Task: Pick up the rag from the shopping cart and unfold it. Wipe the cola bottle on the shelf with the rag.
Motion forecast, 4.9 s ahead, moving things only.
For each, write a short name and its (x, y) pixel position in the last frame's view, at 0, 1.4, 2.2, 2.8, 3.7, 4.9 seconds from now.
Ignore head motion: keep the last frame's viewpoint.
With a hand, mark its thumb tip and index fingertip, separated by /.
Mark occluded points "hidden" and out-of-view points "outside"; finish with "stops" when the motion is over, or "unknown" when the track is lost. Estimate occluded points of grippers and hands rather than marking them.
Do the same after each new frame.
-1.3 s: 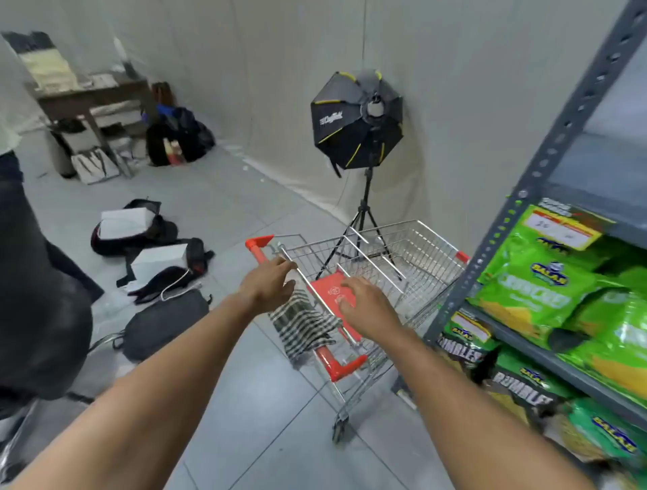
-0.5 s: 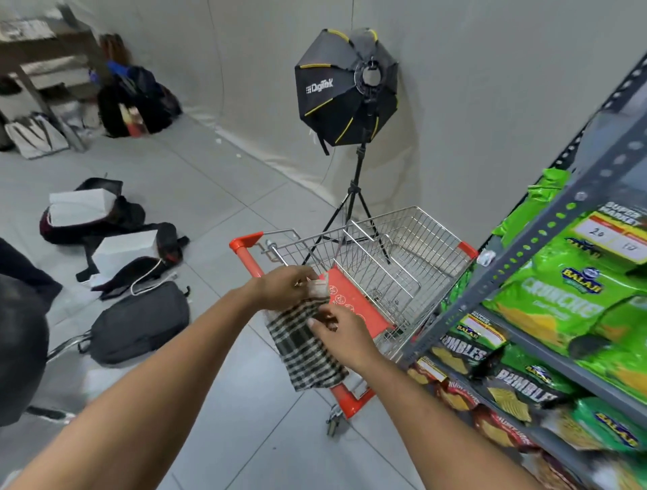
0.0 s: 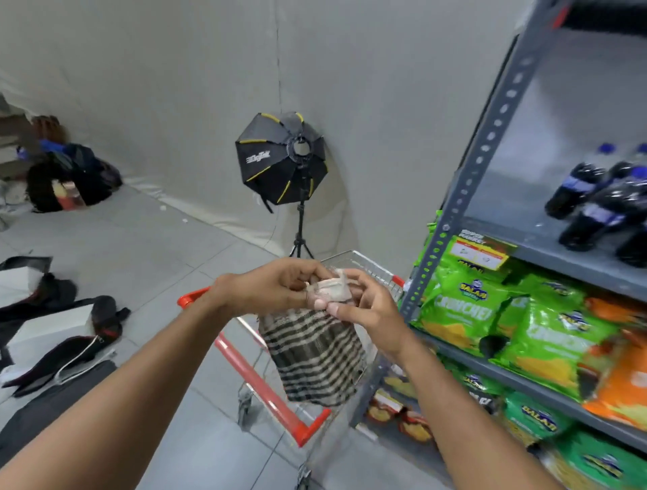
checkered rag: (315, 349) outside outside outside outside outside
left hand: (323, 305)/(335, 289) outside outside outside outside outside
right hand: (329, 310)/(333, 277) outside outside outside outside outside

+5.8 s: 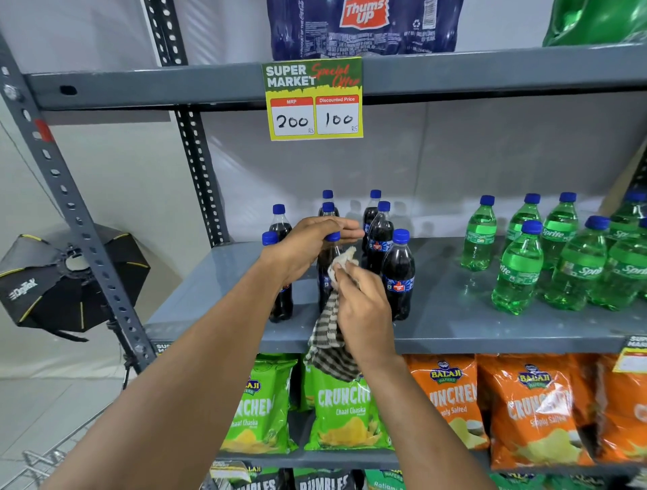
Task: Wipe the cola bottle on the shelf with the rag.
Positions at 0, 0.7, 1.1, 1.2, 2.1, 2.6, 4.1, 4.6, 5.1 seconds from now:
checkered rag: (330, 331) (321, 346) (323, 355) (324, 353) (325, 363) (401, 360) (381, 332) (392, 347) (379, 349)
left hand: (339, 225)/(359, 228) (338, 224)/(360, 228) (338, 225)/(360, 228) (337, 225)/(360, 228) (337, 226)/(360, 228) (391, 216)/(411, 204) (405, 233)/(430, 225) stops
right hand: (345, 289)/(341, 269) (341, 324)/(327, 302) (343, 328)/(328, 305) (344, 316)/(330, 295) (346, 334)/(322, 308) (423, 317)/(422, 292) (400, 297)/(388, 271) (419, 306)/(420, 280) (398, 344)/(376, 308)

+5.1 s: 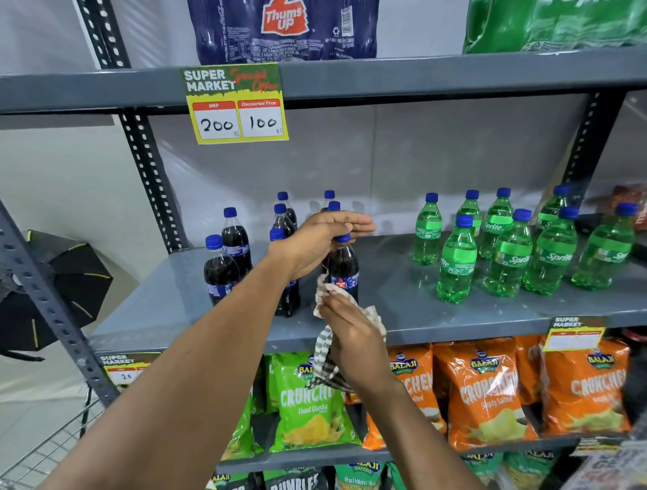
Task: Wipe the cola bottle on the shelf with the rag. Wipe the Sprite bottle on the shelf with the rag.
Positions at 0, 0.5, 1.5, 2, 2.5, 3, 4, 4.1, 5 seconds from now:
checkered rag: (328, 346) (322, 332) (390, 375) (477, 323) (486, 319) (493, 328) (501, 327) (497, 316) (494, 313)
left hand: (347, 231)/(367, 224) (346, 230)/(368, 223) (363, 210)/(383, 197) (468, 199)/(477, 195) (462, 218)/(481, 213) (467, 218)/(485, 214) stops
right hand: (347, 339)/(324, 306) (341, 288)/(339, 259) (406, 330)/(410, 301) (491, 286)/(484, 264) (480, 279)/(455, 259) (481, 293)/(458, 276) (483, 291)/(454, 273) (484, 281)/(454, 258) (484, 279)/(452, 253)

